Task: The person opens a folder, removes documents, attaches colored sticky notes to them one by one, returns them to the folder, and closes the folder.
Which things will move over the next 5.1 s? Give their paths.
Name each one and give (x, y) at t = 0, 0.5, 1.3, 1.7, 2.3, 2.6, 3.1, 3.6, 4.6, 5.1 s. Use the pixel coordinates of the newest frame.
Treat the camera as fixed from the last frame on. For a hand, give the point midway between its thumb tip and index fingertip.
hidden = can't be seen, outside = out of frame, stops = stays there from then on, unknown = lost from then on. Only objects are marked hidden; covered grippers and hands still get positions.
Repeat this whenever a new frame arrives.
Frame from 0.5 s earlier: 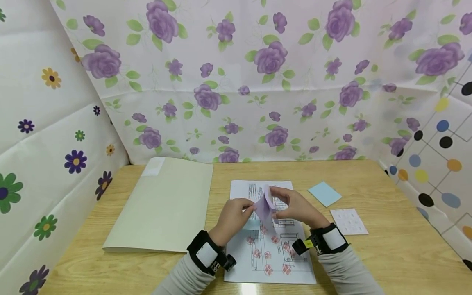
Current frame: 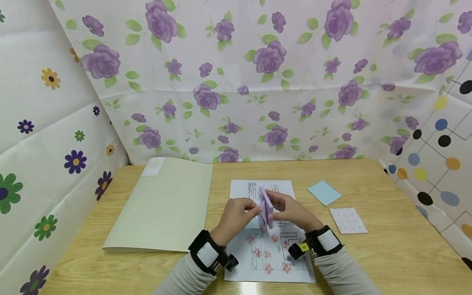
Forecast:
purple sticky note pad: (266, 207) (263, 209) (265, 210) (267, 211) (267, 209) (268, 208) (269, 204) (272, 202) (279, 196) (284, 191)
single purple sticky note: hidden hidden hidden (256, 211) (256, 206) (256, 205) (256, 203) (258, 202) (259, 196) (262, 190)
left hand: (258, 208) (260, 209) (263, 211) (256, 204) (256, 197) (254, 196) stops
right hand: (260, 200) (256, 202) (256, 203) (258, 204) (266, 198) (271, 200) (275, 197) (278, 195) (286, 190) (292, 188)

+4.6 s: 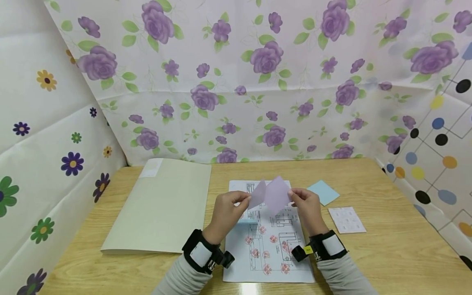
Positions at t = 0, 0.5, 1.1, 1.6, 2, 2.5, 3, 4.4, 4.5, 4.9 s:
purple sticky note pad: (277, 196) (283, 191) (289, 187) (310, 180) (317, 180) (316, 185) (315, 188) (319, 186) stops
right hand: (285, 190) (291, 187) (299, 186) (316, 181) (323, 181) (323, 187) (323, 191) (275, 191) (273, 192) (268, 194)

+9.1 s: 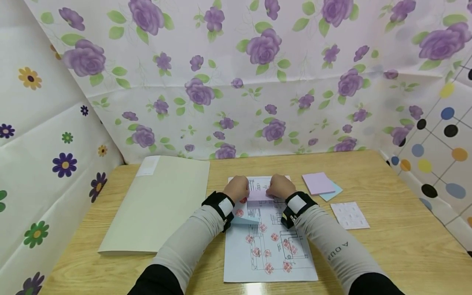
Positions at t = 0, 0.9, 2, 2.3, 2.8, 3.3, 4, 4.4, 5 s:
left hand: (244, 192) (251, 196) (251, 199) (248, 202) (244, 205) (243, 205) (244, 203) (244, 191) (227, 183)
right hand: (269, 192) (254, 193) (253, 198) (255, 198) (263, 199) unknown

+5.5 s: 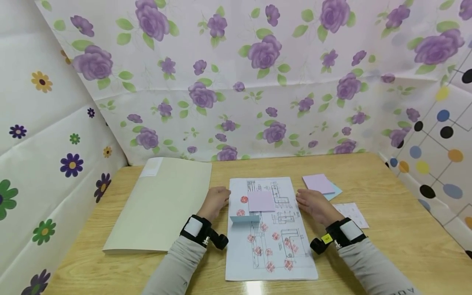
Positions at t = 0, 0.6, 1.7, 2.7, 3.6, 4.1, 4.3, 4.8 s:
stack of printed documents with red stamps: (268, 226) (267, 227) (266, 224) (264, 217) stops
left hand: (225, 188) (225, 189) (226, 188) (226, 184) (214, 191) (205, 218) (199, 228) (191, 237)
right hand: (295, 191) (295, 191) (293, 191) (290, 199) stops

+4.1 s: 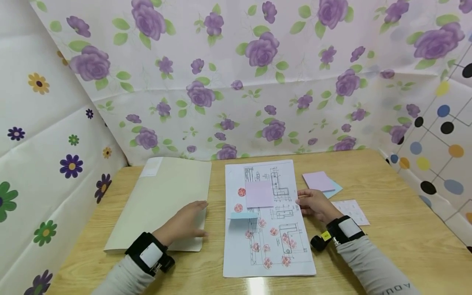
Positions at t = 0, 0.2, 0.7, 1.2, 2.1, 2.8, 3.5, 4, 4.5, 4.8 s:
single purple sticky note: (259, 194) (259, 194) (260, 195) (263, 194) (264, 192) (269, 190) (272, 186) (269, 189) (264, 189) (259, 190)
stack of printed documents with red stamps: (265, 216) (265, 215) (266, 216) (268, 216) (270, 215) (275, 214) (279, 211) (274, 213) (266, 212) (261, 211)
beige folder: (164, 203) (164, 203) (164, 203) (165, 203) (168, 200) (182, 202) (191, 204) (207, 201) stops
left hand: (205, 217) (199, 227) (192, 236) (189, 237) (178, 221) (169, 208) (166, 201) (176, 193) (181, 193) (177, 194)

